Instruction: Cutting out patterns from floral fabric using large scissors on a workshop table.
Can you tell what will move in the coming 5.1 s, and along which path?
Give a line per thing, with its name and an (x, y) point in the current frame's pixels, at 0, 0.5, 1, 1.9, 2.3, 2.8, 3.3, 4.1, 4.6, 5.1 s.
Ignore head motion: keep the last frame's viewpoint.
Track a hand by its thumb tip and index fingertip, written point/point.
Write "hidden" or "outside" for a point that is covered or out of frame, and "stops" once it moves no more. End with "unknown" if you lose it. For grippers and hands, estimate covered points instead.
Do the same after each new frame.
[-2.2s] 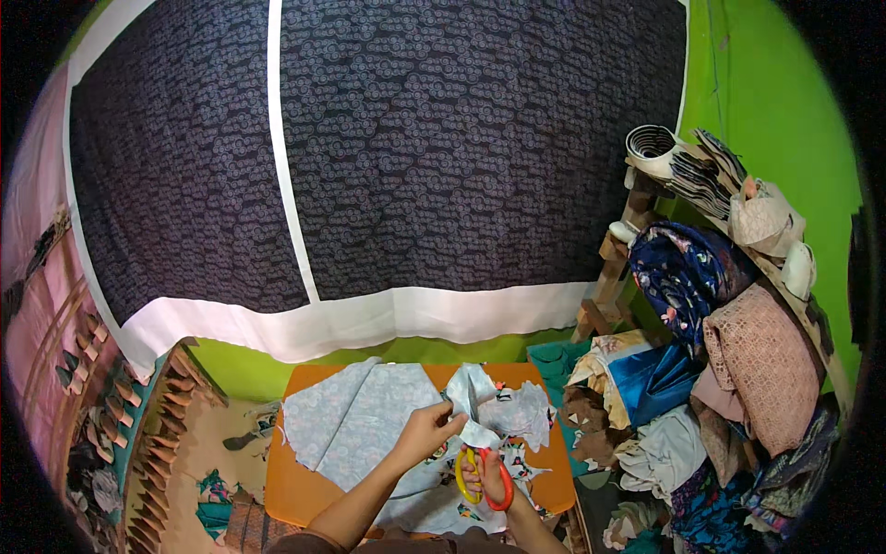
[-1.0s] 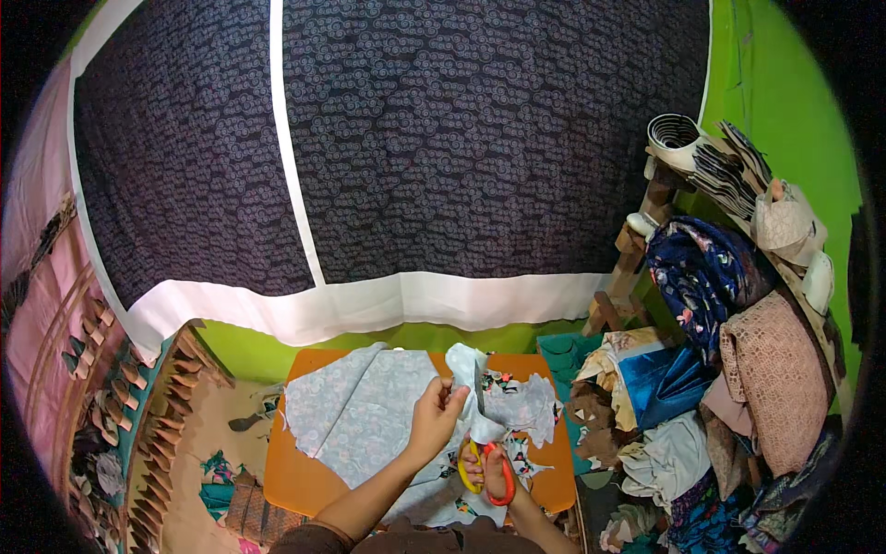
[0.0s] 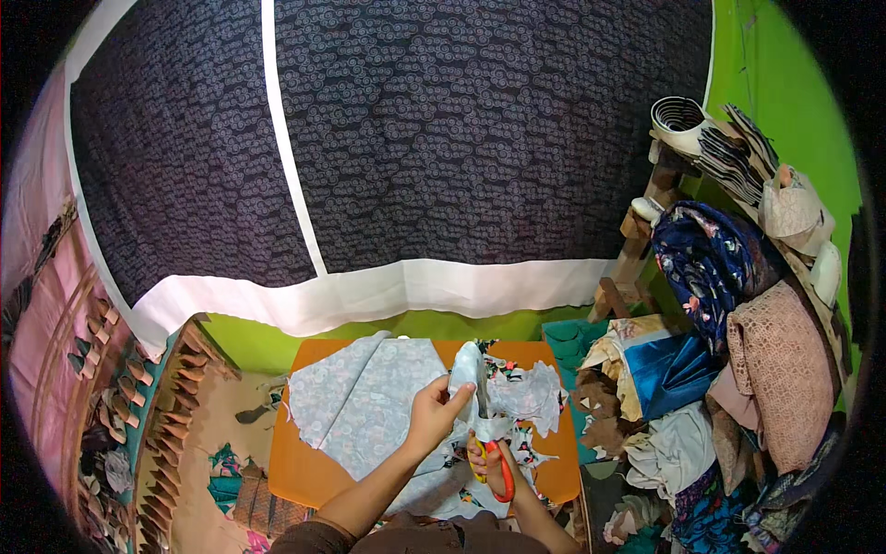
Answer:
large scissors with red and yellow handles: (489, 442) (485, 439) (476, 439) (458, 443) (452, 445) (457, 441) (470, 443) (465, 449) (471, 458) (488, 450)
small pale floral fabric cutout: (468, 381) (464, 383) (446, 381) (427, 393) (418, 409) (428, 415) (440, 428) (435, 435) (437, 448) (432, 428)
left hand: (469, 386)/(465, 391) (468, 389)/(466, 394) (450, 381)/(452, 383) (430, 389)/(431, 387) (421, 389)/(423, 389) (427, 392)/(426, 394) (436, 406)/(433, 410) (425, 411)/(425, 417) (422, 425)/(421, 431) (432, 409)/(431, 422)
right hand: (491, 436)/(467, 442) (485, 452)/(470, 440) (491, 440)/(465, 442) (464, 445)/(446, 451) (461, 444)/(441, 445) (461, 446)/(448, 449) (470, 456)/(460, 461) (475, 457)/(461, 465) (477, 464)/(471, 470) (477, 464)/(500, 450)

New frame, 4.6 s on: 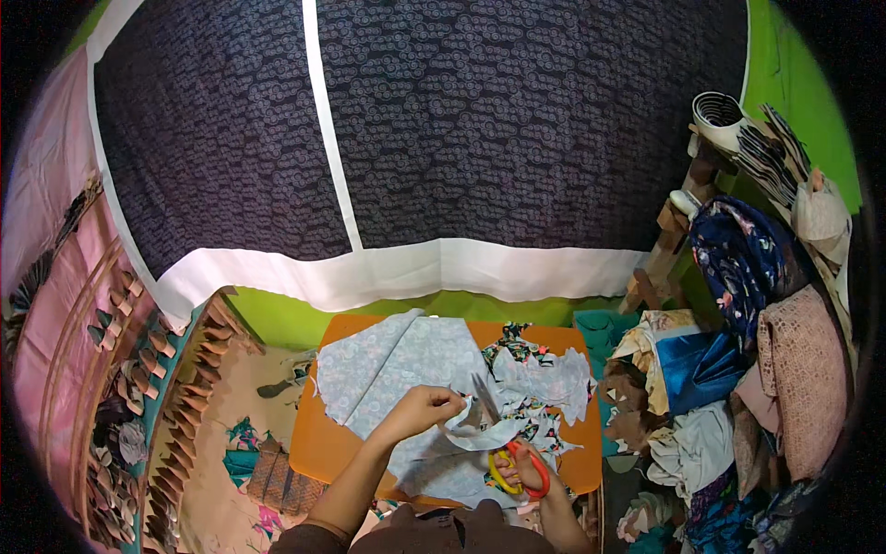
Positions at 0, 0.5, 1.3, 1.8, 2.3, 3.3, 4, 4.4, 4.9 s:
small pale floral fabric cutout: (473, 429) (468, 409) (509, 425) (542, 393) (537, 381) stops
large pale floral fabric sheet: (392, 371) (392, 371) (392, 371) (392, 371) (392, 371) (404, 385) (405, 379) stops
left hand: (460, 404)/(457, 411) (470, 389)/(468, 403) (503, 404)/(515, 411) (524, 384)/(525, 390) (518, 419)/(502, 401) (425, 463)/(421, 443) (387, 418)/(400, 421) (384, 374)/(401, 378) (391, 387)/(400, 385)
right hand: (510, 448)/(503, 454) (505, 449)/(529, 436) (539, 437)/(534, 432) (563, 391)/(560, 399) (556, 404)/(556, 400) (453, 443)/(460, 438) (421, 438)/(427, 424) (425, 387)/(431, 375) (425, 387)/(423, 372)

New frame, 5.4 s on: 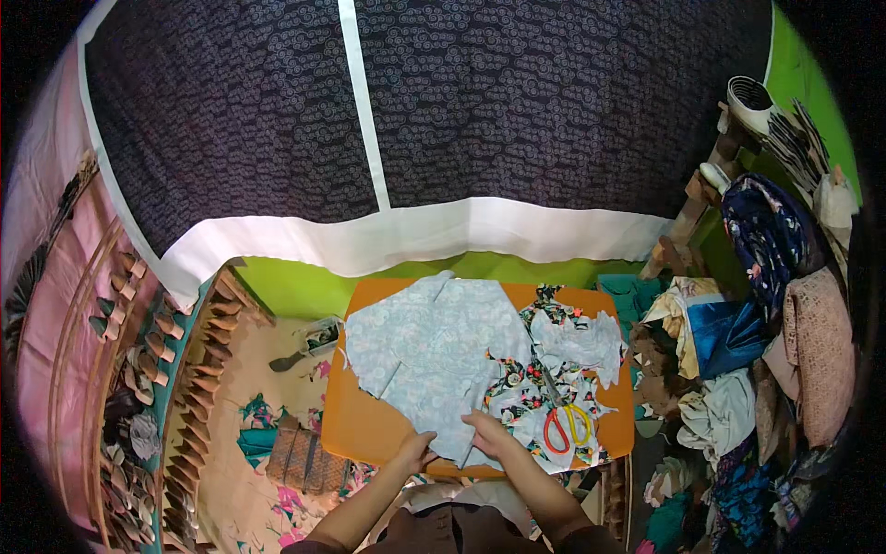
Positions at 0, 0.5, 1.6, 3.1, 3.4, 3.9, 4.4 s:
large scissors with red and yellow handles: (559, 409) (559, 409) (561, 411) (514, 410) (515, 413) (510, 408) (508, 409)
left hand: (438, 431)/(438, 433) (505, 442)/(509, 442) (481, 460)/(478, 454) (467, 405)/(462, 400) (470, 405)/(467, 401) (476, 409)/(472, 401) (477, 411)/(471, 403)
right hand: (463, 418)/(457, 410) (515, 426)/(514, 418) (564, 428)/(565, 396) (531, 407)/(513, 427) (529, 418)/(528, 438) (525, 414)/(511, 428) (527, 406)/(515, 431)

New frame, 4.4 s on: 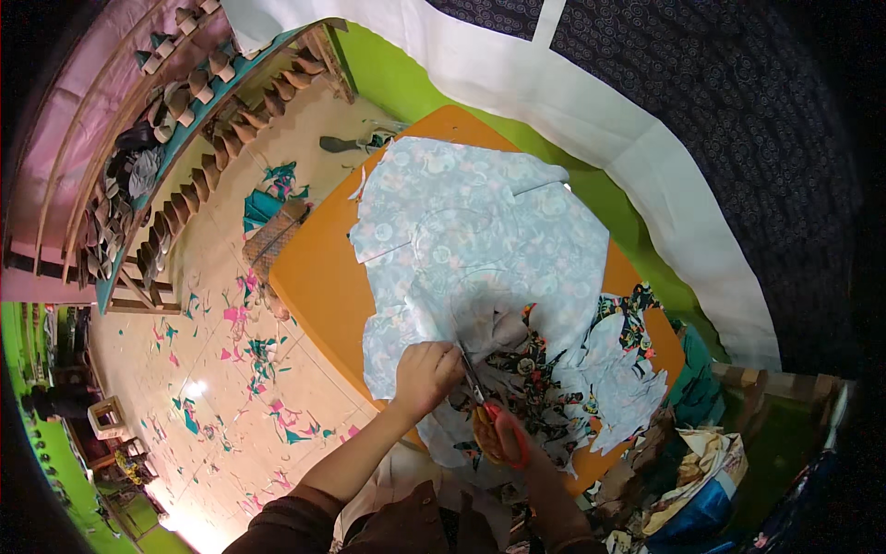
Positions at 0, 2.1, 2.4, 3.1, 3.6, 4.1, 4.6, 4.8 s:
large scissors with red and yellow handles: (485, 406) (451, 399) (449, 390) (450, 391) (447, 391) (447, 386) (441, 373) (443, 372)
left hand: (457, 364)/(458, 352) (416, 377)/(418, 365) (412, 383)/(420, 367) (421, 354)/(418, 334) (422, 341)/(421, 332) (416, 352)/(415, 339) (410, 361)/(410, 342) (407, 360)/(406, 343)
right hand: (507, 414)/(475, 414) (481, 402)/(440, 405) (482, 396)/(441, 394) (472, 397)/(447, 397) (471, 401)/(439, 401) (476, 389)/(446, 396) (472, 373)/(446, 389) (470, 365)/(448, 388)

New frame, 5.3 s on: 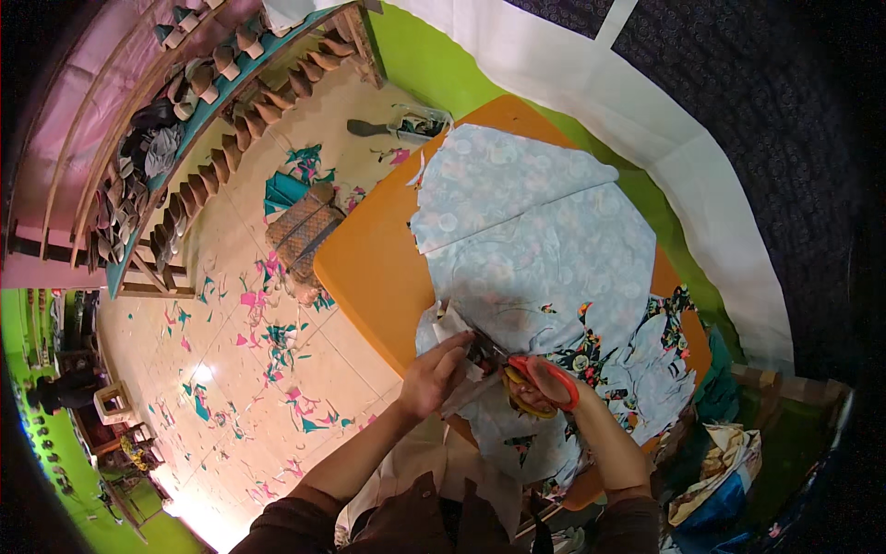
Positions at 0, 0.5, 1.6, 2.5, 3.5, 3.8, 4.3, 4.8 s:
large scissors with red and yellow handles: (515, 364) (514, 359) (516, 352) (502, 354) (494, 362) (529, 356) (610, 369) (659, 418)
rounded pale floral fabric piece: hidden hidden hidden hidden (455, 380) (482, 389) (550, 391) (593, 412)
left hand: (459, 365)/(462, 348) (453, 360)/(462, 348) (458, 312)/(442, 285) (450, 324)/(446, 321) (462, 355)/(459, 347) (488, 346)/(476, 339) (566, 368)/(564, 356) (553, 400)/(547, 382)
right hand: (539, 359)/(515, 382) (544, 345)/(500, 369) (537, 356)/(503, 363) (511, 353)/(499, 366) (511, 355)/(489, 379) (510, 388)/(511, 357) (578, 384)/(588, 372) (635, 427)/(653, 421)

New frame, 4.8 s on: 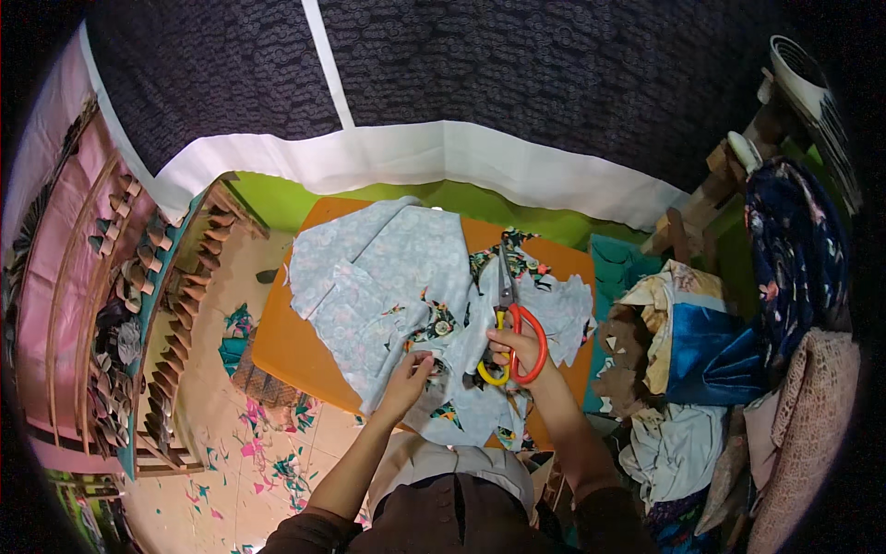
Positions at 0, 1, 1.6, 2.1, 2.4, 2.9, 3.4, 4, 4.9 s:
large scissors with red and yellow handles: (508, 316) (564, 294) (537, 333) (535, 328) (521, 397) (516, 419) (497, 415) (492, 415) (485, 419)
rounded pale floral fabric piece: (461, 349) (493, 344) (475, 354) (471, 343) (455, 366) (454, 365) (452, 366) (446, 371) (448, 376)
left hand: (432, 361)/(429, 355) (464, 333)/(479, 333) (434, 326)/(469, 327) (461, 350)/(463, 347) (452, 387)/(453, 386) (443, 386)/(445, 382) (453, 397)/(429, 386) (449, 406)/(417, 392) (455, 413)/(415, 391)
right hand: (489, 334)/(507, 321) (549, 309)/(547, 293) (519, 350)/(523, 331) (516, 335)/(523, 326) (521, 397)/(513, 404) (522, 414)/(512, 431) (501, 413)/(493, 426) (492, 417)/(487, 429) (493, 417)/(485, 431)

